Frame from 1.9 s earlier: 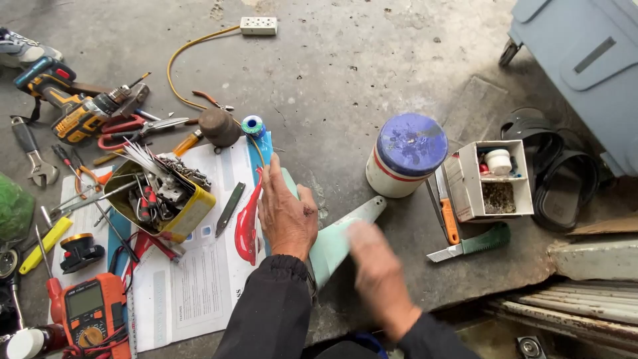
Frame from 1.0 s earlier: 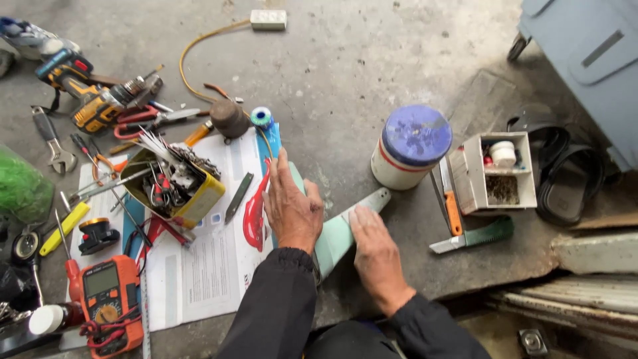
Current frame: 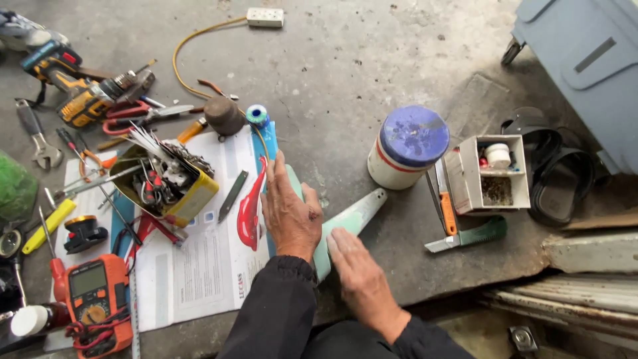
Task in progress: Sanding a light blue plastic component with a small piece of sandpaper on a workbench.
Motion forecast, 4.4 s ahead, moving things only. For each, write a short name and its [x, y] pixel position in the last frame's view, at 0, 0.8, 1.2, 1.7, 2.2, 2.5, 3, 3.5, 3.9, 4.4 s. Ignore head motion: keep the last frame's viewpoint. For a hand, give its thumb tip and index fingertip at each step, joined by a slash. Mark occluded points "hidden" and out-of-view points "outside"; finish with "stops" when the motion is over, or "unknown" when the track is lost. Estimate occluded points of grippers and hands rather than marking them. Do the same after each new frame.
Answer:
small piece of sandpaper: hidden hidden [348, 230] [359, 221] [368, 213] [367, 219] [392, 208] [407, 217] stops
right hand: [362, 265]/[330, 238] [347, 260]/[332, 239] [361, 240]/[348, 218] [362, 255]/[345, 228] [379, 238]/[365, 208] [380, 240]/[366, 215] [392, 236]/[391, 204] [358, 239]/[355, 211] [351, 250]/[350, 220] [365, 225]/[362, 203]

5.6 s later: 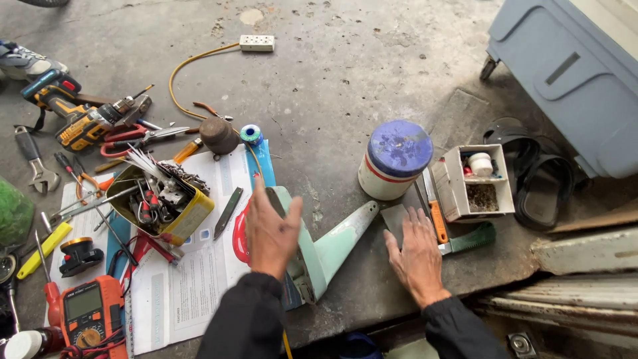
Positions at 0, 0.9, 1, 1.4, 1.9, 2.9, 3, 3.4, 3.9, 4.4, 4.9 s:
light blue plastic stand: [323, 255] [365, 264] [367, 266] [373, 267] [371, 269] [318, 258] [327, 258] [312, 230] [309, 222] stops
small piece of sandpaper: [395, 220] [395, 224] [395, 224] [395, 226] [408, 231] [383, 284] [398, 291] [395, 243] [368, 227] [343, 213] [333, 216]
left hand: [298, 199]/[256, 178] [358, 271]/[322, 232] [359, 271]/[323, 234] [379, 293]/[328, 225] [342, 252]/[287, 240] [324, 268]/[308, 217] [318, 255]/[310, 208] [288, 186]/[291, 165] [292, 169]/[282, 136] stops
right hand: [386, 236]/[403, 214] [393, 243]/[381, 215] [392, 249]/[376, 219] [390, 240]/[381, 218] [395, 247]/[384, 226] [372, 275]/[373, 252] [390, 285]/[391, 266] [375, 256]/[368, 227] [325, 252]/[312, 225] [337, 245]/[317, 223] [325, 240]/[307, 227]

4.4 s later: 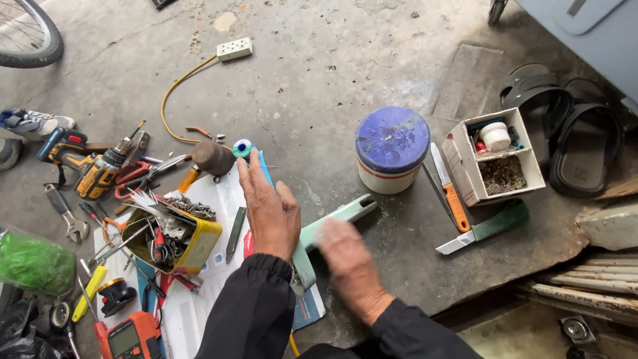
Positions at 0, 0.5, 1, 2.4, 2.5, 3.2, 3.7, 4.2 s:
small piece of sandpaper: [321, 235] [311, 239] [352, 215] [321, 233] [318, 234] hidden hidden hidden
left hand: [275, 189]/[253, 151] [277, 189]/[255, 153] [277, 191]/[257, 157] [278, 196]/[258, 164] [279, 197]/[258, 165] [275, 198]/[256, 168] [277, 198]/[257, 168] [282, 198]/[262, 167]
right hand: [343, 251]/[316, 233] [329, 248]/[307, 238] [372, 231]/[353, 208] [342, 241]/[330, 225] [332, 252]/[315, 236] [333, 258]/[314, 235] [370, 237]/[351, 215] [339, 252]/[321, 240]

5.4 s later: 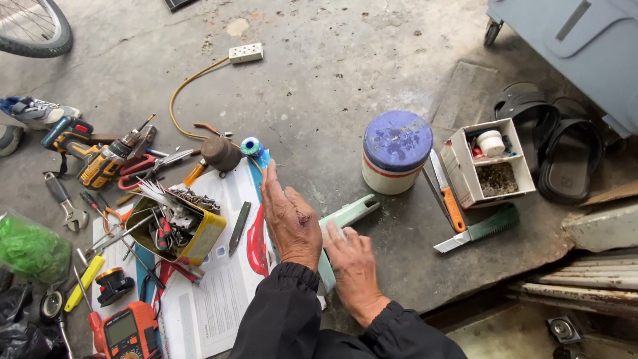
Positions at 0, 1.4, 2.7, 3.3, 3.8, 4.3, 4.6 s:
light blue plastic stand: [324, 224] [323, 225] [312, 229] stops
small piece of sandpaper: [334, 231] hidden [361, 202] [358, 216] [355, 223] [322, 232] [348, 220]
left hand: [286, 191]/[271, 162] [289, 197]/[272, 168] [273, 176]/[256, 153] stops
right hand: [347, 254]/[324, 226] [349, 248]/[332, 221] [370, 221]/[363, 199] [373, 232]/[361, 205] [362, 242]/[360, 213] [339, 260]/[320, 225] [359, 236]/[343, 216]

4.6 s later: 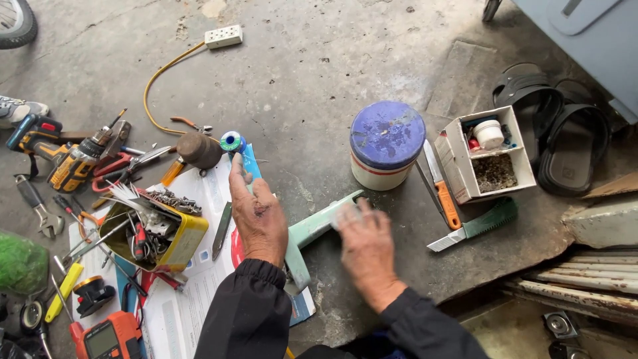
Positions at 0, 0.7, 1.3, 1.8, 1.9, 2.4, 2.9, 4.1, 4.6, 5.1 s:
light blue plastic stand: [295, 236] [295, 236] [298, 236] [299, 234] [300, 234] [301, 234] [305, 233] stops
small piece of sandpaper: [339, 217] [332, 214] [321, 223] [312, 231] [349, 211] hidden hidden [320, 233] [339, 221] [353, 212]
left hand: [253, 183]/[236, 156] [251, 181]/[234, 155] [255, 182]/[236, 156] [255, 183]/[237, 156] [261, 185]/[238, 156] [260, 186]/[236, 157] [261, 189]/[239, 158] [268, 196]/[246, 168] stops
right hand: [351, 235]/[334, 213] [345, 234]/[327, 211] [329, 253]/[312, 223] [343, 251]/[308, 225] [358, 224]/[350, 208] [324, 243]/[314, 228] [341, 235]/[329, 220] [335, 247]/[318, 227] [346, 236]/[335, 222] [361, 228]/[354, 210]

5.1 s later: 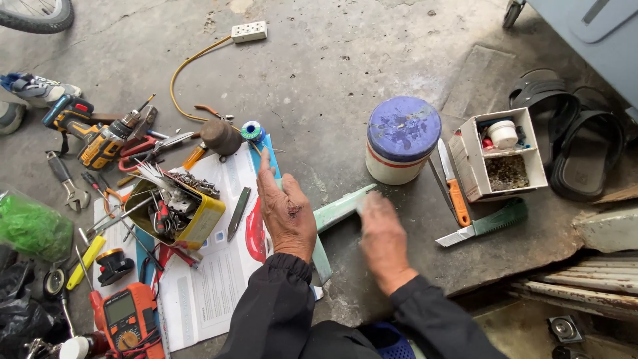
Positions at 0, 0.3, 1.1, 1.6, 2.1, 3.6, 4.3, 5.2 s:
light blue plastic stand: [321, 218] [320, 219] [317, 217] [303, 227] [303, 248] [297, 245] [293, 245] [291, 250]
small piece of sandpaper: [363, 203] [357, 206] [347, 219] [350, 213] [337, 262] [312, 259] [309, 250] [313, 251]
left hand: [283, 176]/[263, 147] [282, 175]/[262, 148] [286, 175]/[266, 143] [290, 191]/[293, 136] [296, 222]/[271, 186] [287, 196]/[286, 169] [281, 202]/[284, 173] [277, 214]/[279, 181]
right hand: [370, 220]/[364, 202] [366, 220]/[358, 206] [365, 224]/[345, 221] [372, 231]/[346, 211] [368, 268]/[333, 261] [341, 259]/[309, 254] [328, 256]/[300, 246] [342, 255]/[309, 247]

